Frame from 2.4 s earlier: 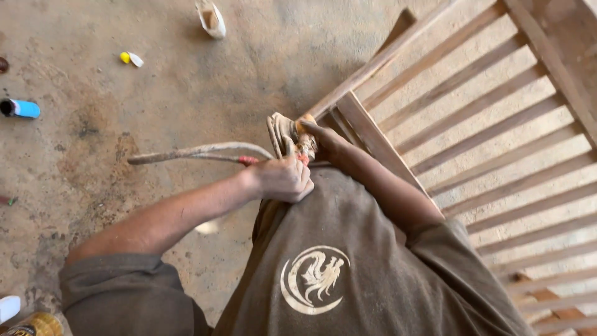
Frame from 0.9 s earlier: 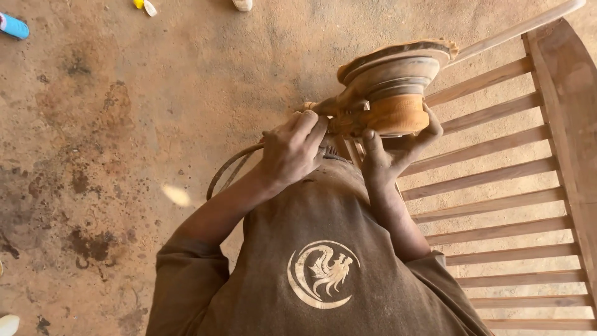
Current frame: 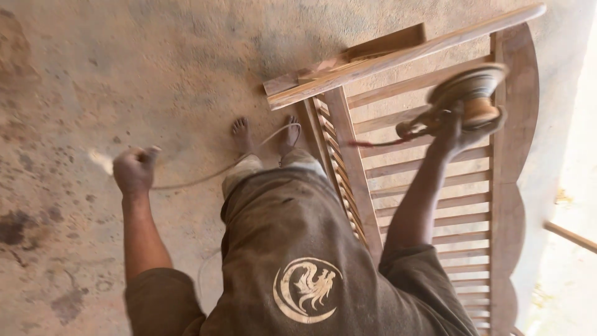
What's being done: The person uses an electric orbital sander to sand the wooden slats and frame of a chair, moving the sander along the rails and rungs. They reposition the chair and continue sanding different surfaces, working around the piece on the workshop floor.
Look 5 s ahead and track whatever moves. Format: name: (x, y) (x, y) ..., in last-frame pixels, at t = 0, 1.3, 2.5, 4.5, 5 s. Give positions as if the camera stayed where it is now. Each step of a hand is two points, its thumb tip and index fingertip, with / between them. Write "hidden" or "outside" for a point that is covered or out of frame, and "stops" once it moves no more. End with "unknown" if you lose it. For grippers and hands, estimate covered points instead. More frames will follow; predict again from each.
orange and grey orbital sander: (466, 98) (285, 109) (340, 105) (398, 80) (281, 106)
sander power cord with red tape: (219, 173) (332, 163) (282, 136) (420, 158) (360, 153)
left hand: (158, 145)/(145, 161) (183, 144)/(179, 139) (373, 130)/(357, 98) unknown
right hand: (459, 105)/(502, 107) (283, 122)/(277, 103) (333, 109)/(347, 96) (382, 84)/(386, 63) (290, 124)/(291, 108)

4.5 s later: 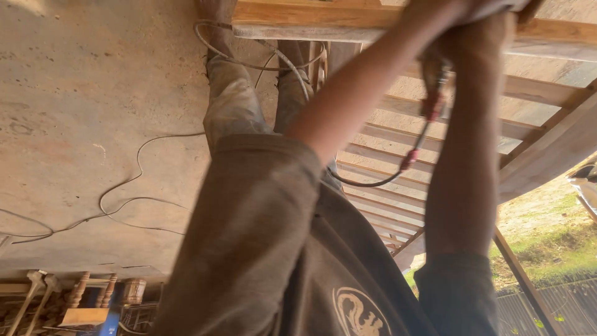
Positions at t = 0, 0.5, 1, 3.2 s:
orange and grey orbital sander: (448, 42) (252, 20) (440, 50) (503, 71)
sander power cord with red tape: (407, 163) (342, 130) (383, 162) (316, 73)
right hand: (423, 35)/(450, 2) (265, 46)/(273, 19) (419, 72)/(440, 54) (466, 84)/(494, 64)

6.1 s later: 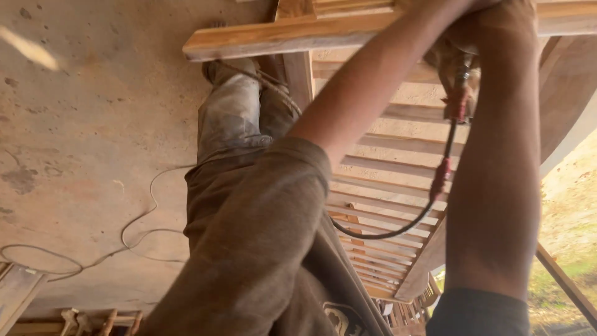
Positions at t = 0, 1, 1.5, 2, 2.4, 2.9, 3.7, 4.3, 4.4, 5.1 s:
orange and grey orbital sander: (457, 51) (296, 49) (276, 59) (286, 54) (292, 51) (429, 35) (384, 34) (367, 58) (365, 62) (437, 38)
sander power cord with red tape: (431, 201) (286, 162) (306, 138) (315, 139) (321, 140) (299, 100) (353, 156) (267, 140) (250, 136) (298, 96)
right hand: (456, 23)/(449, 27) (318, 55)/(310, 26) (273, 70)/(294, 58) unknown

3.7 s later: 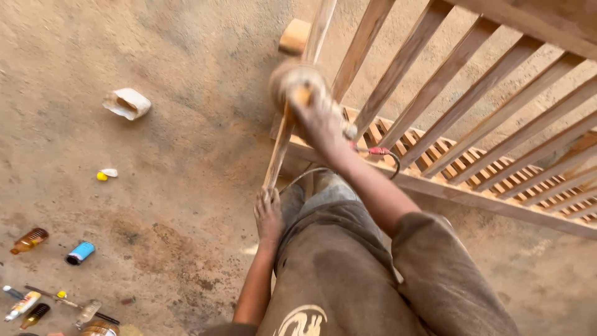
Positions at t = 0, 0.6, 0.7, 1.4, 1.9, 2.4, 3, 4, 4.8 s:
orange and grey orbital sander: (298, 91) (306, 111) (307, 114) (313, 55) (322, 77) (312, 72) (329, 21) outside outside
sander power cord with red tape: (384, 152) (321, 207) (312, 215) (309, 167) (315, 185) (277, 146) (275, 116) (276, 88) (278, 38)
left hand: (277, 205)/(272, 185) (276, 202)/(285, 185) (266, 213)/(268, 194) (174, 240)/(166, 234) (161, 182)/(152, 173) (119, 59)/(115, 39) outside outside outside

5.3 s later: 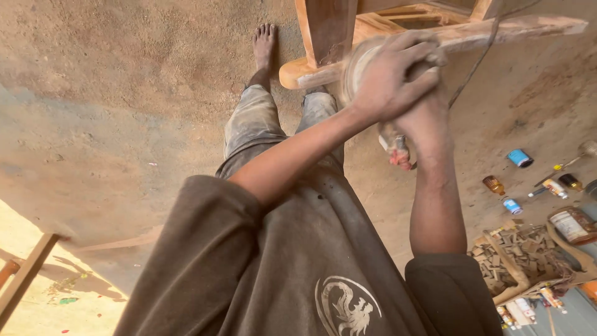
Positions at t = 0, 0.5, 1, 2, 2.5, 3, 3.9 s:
orange and grey orbital sander: (378, 75) (373, 82) (306, 94) (364, 82) (432, 47) (404, 56) (378, 85)
sander power cord with red tape: (471, 75) (483, 31) (435, 78) (485, 79) (469, 154) (475, 110) (562, 106)
left hand: (427, 83)/(431, 67) (437, 43)/(429, 36) (359, 82)/(355, 72) (395, 138)/(408, 117) (507, 6)/(489, 10) outside (434, 32)/(426, 32)
right hand: (380, 90)/(400, 57) (392, 88)/(397, 53) (330, 109)/(334, 64) (346, 104)/(361, 83) (440, 41)/(455, 8) (406, 39)/outside (386, 69)/(396, 34)

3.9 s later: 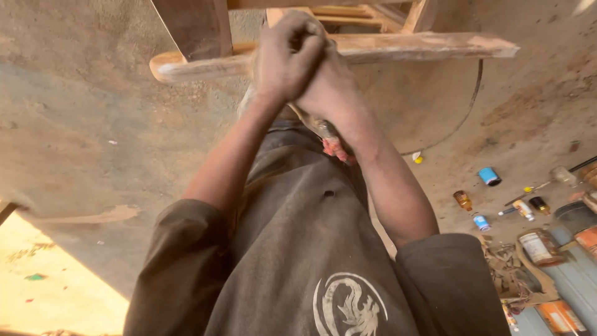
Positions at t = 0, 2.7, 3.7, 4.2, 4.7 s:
orange and grey orbital sander: (285, 89) (412, 53) (473, 67) (336, 71) (496, 91)
sander power cord with red tape: (452, 131) (466, 90) (514, 144) (471, 144) (548, 102)
left hand: (338, 41)/(334, 40) outside (534, 4)/(527, 7) (363, 12)/(359, 12) (548, 67)/(536, 64)
right hand: (290, 74)/(303, 38) (413, 43)/(411, 36) (468, 64)/(472, 53) (342, 60)/(343, 36) (498, 84)/(514, 64)

